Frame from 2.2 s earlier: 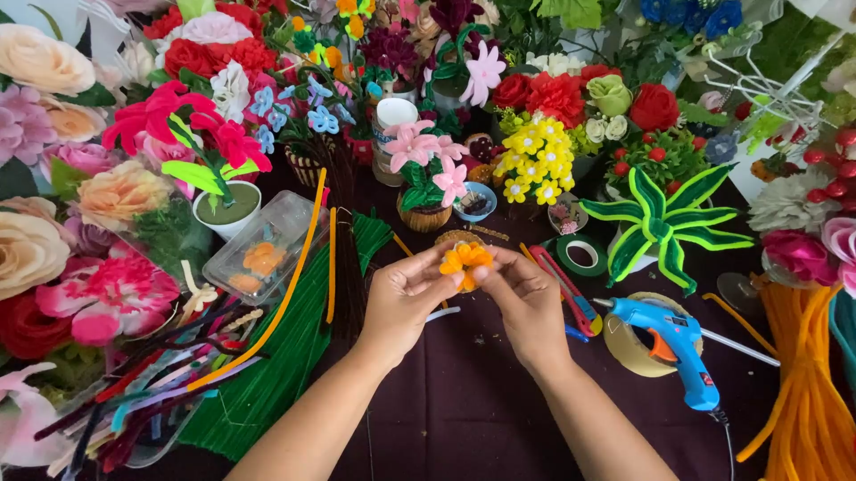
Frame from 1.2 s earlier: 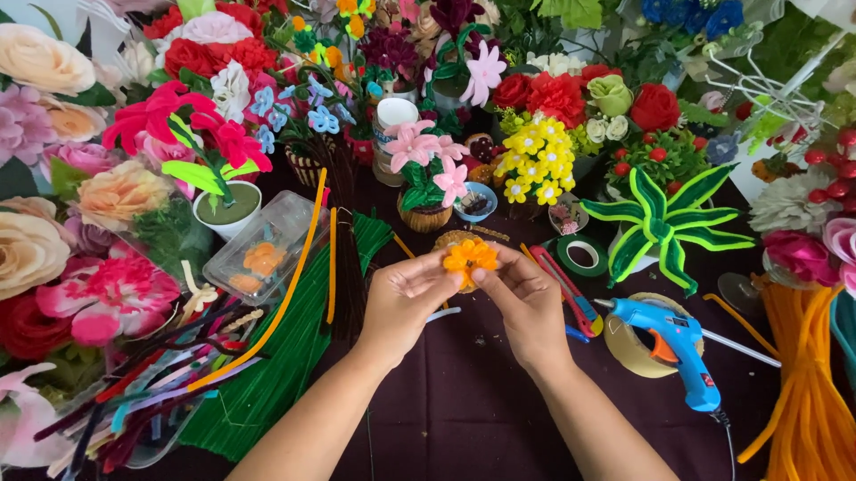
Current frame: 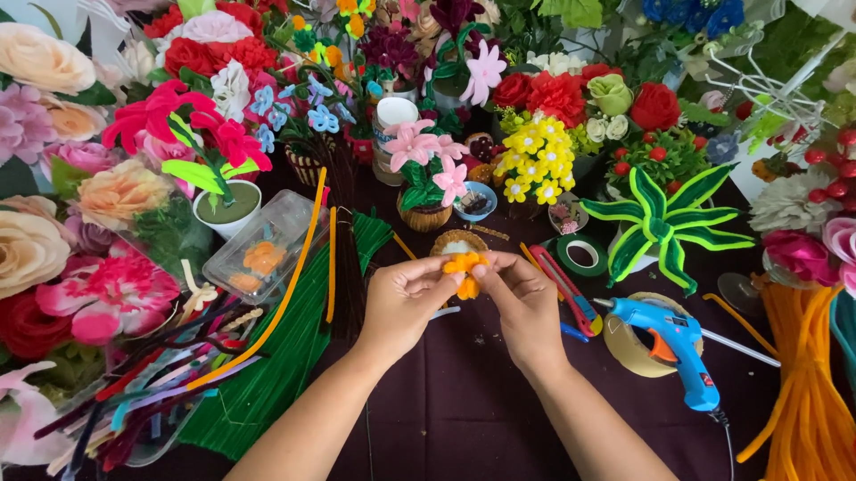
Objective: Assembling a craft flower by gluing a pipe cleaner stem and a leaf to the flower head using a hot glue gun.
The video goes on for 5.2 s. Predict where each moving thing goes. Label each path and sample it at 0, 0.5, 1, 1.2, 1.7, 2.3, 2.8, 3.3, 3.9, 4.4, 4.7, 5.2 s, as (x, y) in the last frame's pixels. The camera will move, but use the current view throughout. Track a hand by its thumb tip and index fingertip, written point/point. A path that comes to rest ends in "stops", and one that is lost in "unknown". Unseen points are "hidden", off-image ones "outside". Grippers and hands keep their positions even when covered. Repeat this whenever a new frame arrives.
orange pipe cleaner flower head: (464, 271) (460, 278) (460, 273) (461, 275) (459, 269) (455, 265) (442, 255) (443, 263) (462, 266) (450, 271) (455, 276) (451, 281)
left hand: (463, 277)/(459, 254) (469, 278)/(464, 260) (457, 272)/(458, 258) (463, 277)/(466, 261) (460, 269)/(460, 253) (472, 281)/(458, 245) (452, 271)/(432, 221) (437, 270)/(429, 216) (450, 265)/(421, 212) (455, 290)/(421, 214) (458, 293)/(423, 211) (460, 301)/(428, 210)
right hand: (473, 267)/(475, 255) (469, 272)/(472, 267) (495, 259)/(484, 246) (471, 271)/(478, 248) (461, 276)/(475, 250) (472, 270)/(480, 250) (522, 244)/(507, 279) (500, 254)/(481, 250) (473, 275)/(481, 243) (462, 276)/(465, 265) (500, 259)/(497, 259) (466, 281)/(466, 282)

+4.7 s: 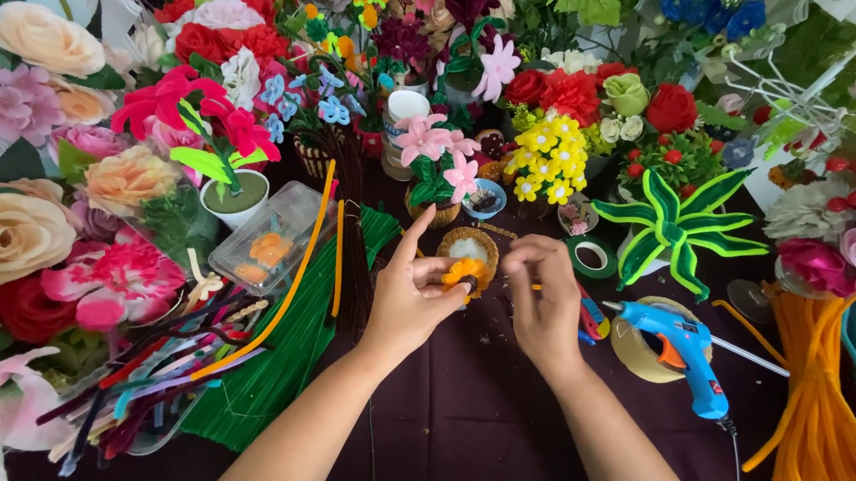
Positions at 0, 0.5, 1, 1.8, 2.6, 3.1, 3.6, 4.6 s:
orange pipe cleaner flower head: (464, 275) (460, 281) (457, 269) (452, 257) (432, 243) (468, 275) (460, 265) (464, 272)
left hand: (467, 292)/(434, 208) (469, 300)/(439, 208) (460, 280)/(414, 209) (449, 268)/(407, 211) (429, 251)/(393, 201) (471, 291)/(437, 211) (455, 276)/(426, 213) (464, 263)/(456, 230)
right hand: (511, 260)/(508, 260) (475, 281)/(476, 282) (497, 265)/(501, 255) (600, 240)/(592, 242) (754, 282)/(706, 308) (479, 277)/(482, 259) (757, 252)/(730, 265) (472, 289)/(474, 273)

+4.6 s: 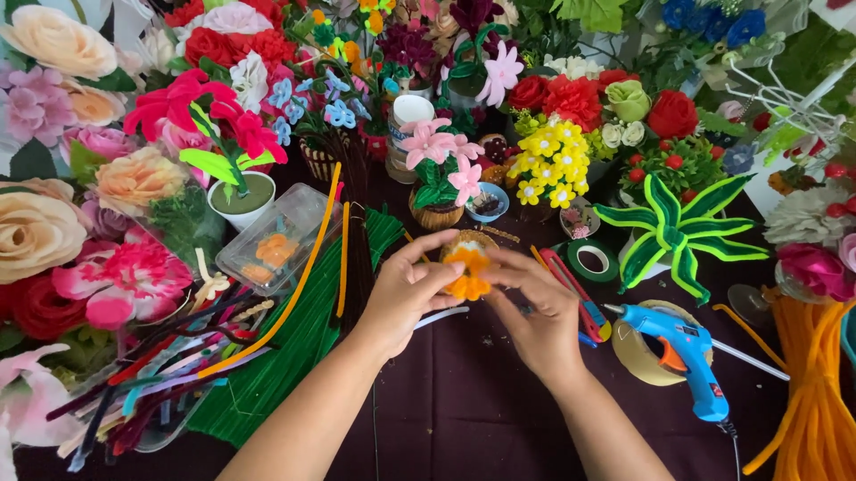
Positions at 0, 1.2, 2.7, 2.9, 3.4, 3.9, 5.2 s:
orange pipe cleaner flower head: (467, 274) (481, 284) (448, 337) stops
short green pipe cleaner piece: hidden hidden (400, 285) (400, 285) (401, 296) (413, 262) (463, 237)
left hand: (468, 264)/(459, 232) (471, 287)/(465, 230) (332, 208)/(320, 163) (304, 249)/(277, 196) (363, 323)/(367, 319) (357, 312)/(362, 301) (445, 253)/(457, 250)
right hand: (475, 290)/(477, 275) (512, 263)/(508, 262) (489, 312)/(474, 295) (509, 278)/(507, 277) (414, 295)/(406, 302) (433, 250)/(434, 233) (564, 224)/(557, 226)

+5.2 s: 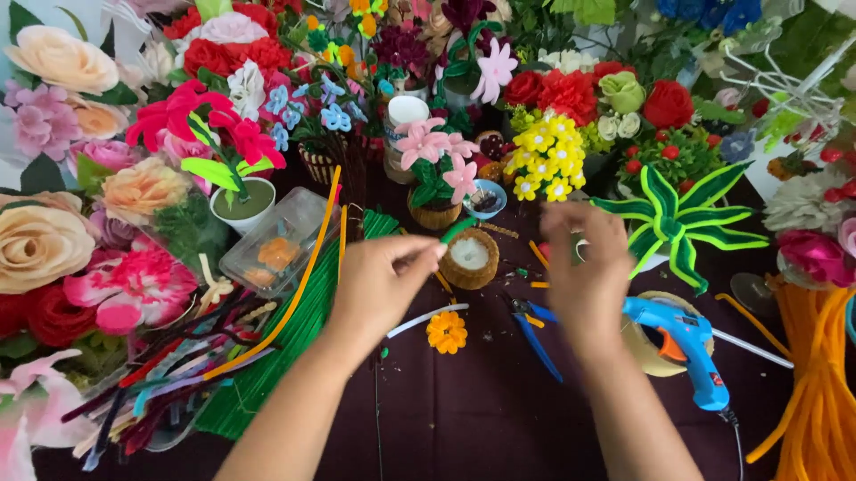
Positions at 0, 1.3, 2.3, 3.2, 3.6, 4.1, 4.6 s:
short green pipe cleaner piece: (453, 234) (358, 306) (358, 306) hidden hidden hidden hidden
long green pipe cleaner: hidden hidden (301, 349) (472, 242) (473, 267) stops
left hand: (438, 251)/(450, 247) (314, 295)/(330, 277) (287, 376)/(301, 348) (457, 275)/(462, 271) (454, 293)/(441, 312) (445, 293)/(455, 289) (449, 293)/(442, 312)
right hand: (555, 218)/(547, 220) (432, 266)/(424, 268) (385, 377)/(371, 378) (522, 231)/(521, 205) (513, 248)/(503, 238) (502, 255)/(499, 243) (495, 258)/(492, 243)

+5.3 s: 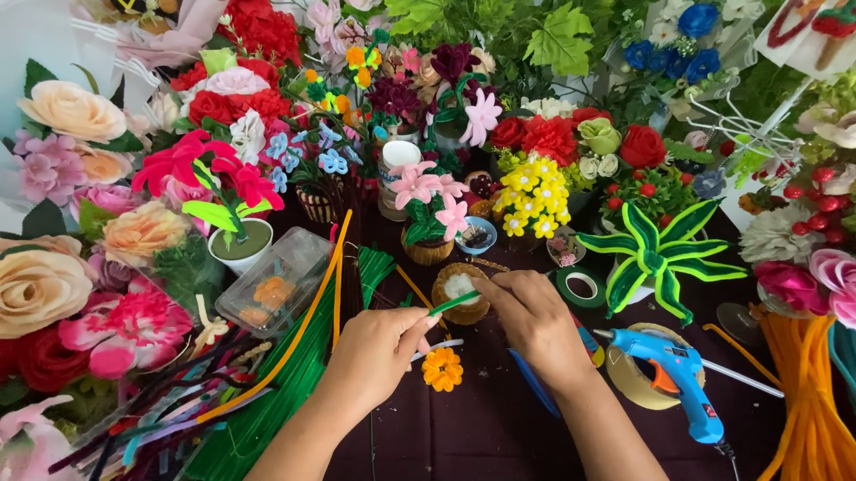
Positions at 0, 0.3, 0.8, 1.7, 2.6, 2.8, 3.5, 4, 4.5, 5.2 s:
left hand: (430, 323)/(438, 327) (441, 319)/(449, 305) (452, 324)/(458, 311) (454, 321)/(458, 316) (453, 321)/(456, 316) (439, 314)/(448, 311) (443, 311)/(451, 311) (445, 312)/(453, 314) (445, 308)/(448, 305) (442, 306)/(451, 304)
right hand: (491, 298)/(477, 277) (486, 301)/(476, 287) (476, 300)/(468, 300) (479, 299)/(469, 299) (472, 298)/(462, 301) (489, 287)/(483, 280) (470, 297)/(464, 292) (475, 299)/(466, 297) (480, 291)/(471, 283) (472, 292)/(459, 292)

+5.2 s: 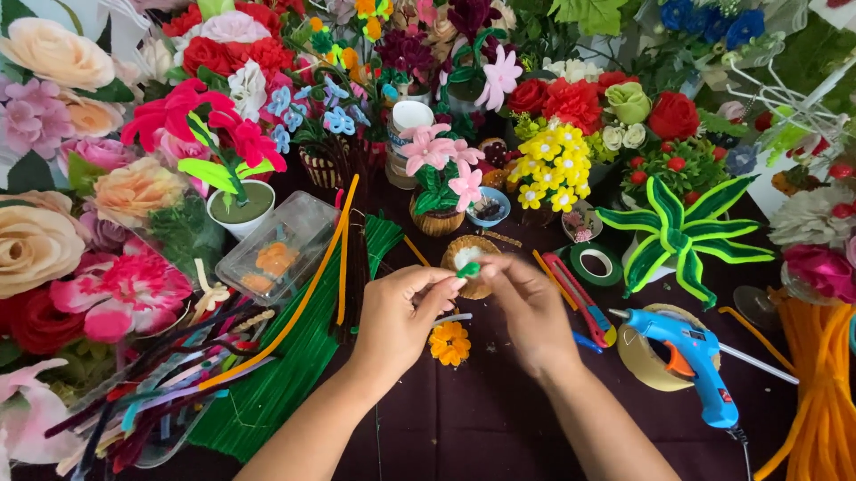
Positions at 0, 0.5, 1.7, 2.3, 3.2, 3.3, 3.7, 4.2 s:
left hand: (454, 280)/(464, 279) (468, 288)/(479, 287) (458, 284)/(467, 283) (452, 282)/(464, 281) (457, 283)/(470, 288) (458, 284)/(472, 282) stops
right hand: (486, 267)/(471, 266) (483, 278)/(483, 280) (478, 281)/(475, 275) (480, 274)/(483, 266) (478, 283)/(475, 277) (480, 280)/(480, 281) (487, 272)/(486, 253) (475, 273)/(471, 273)

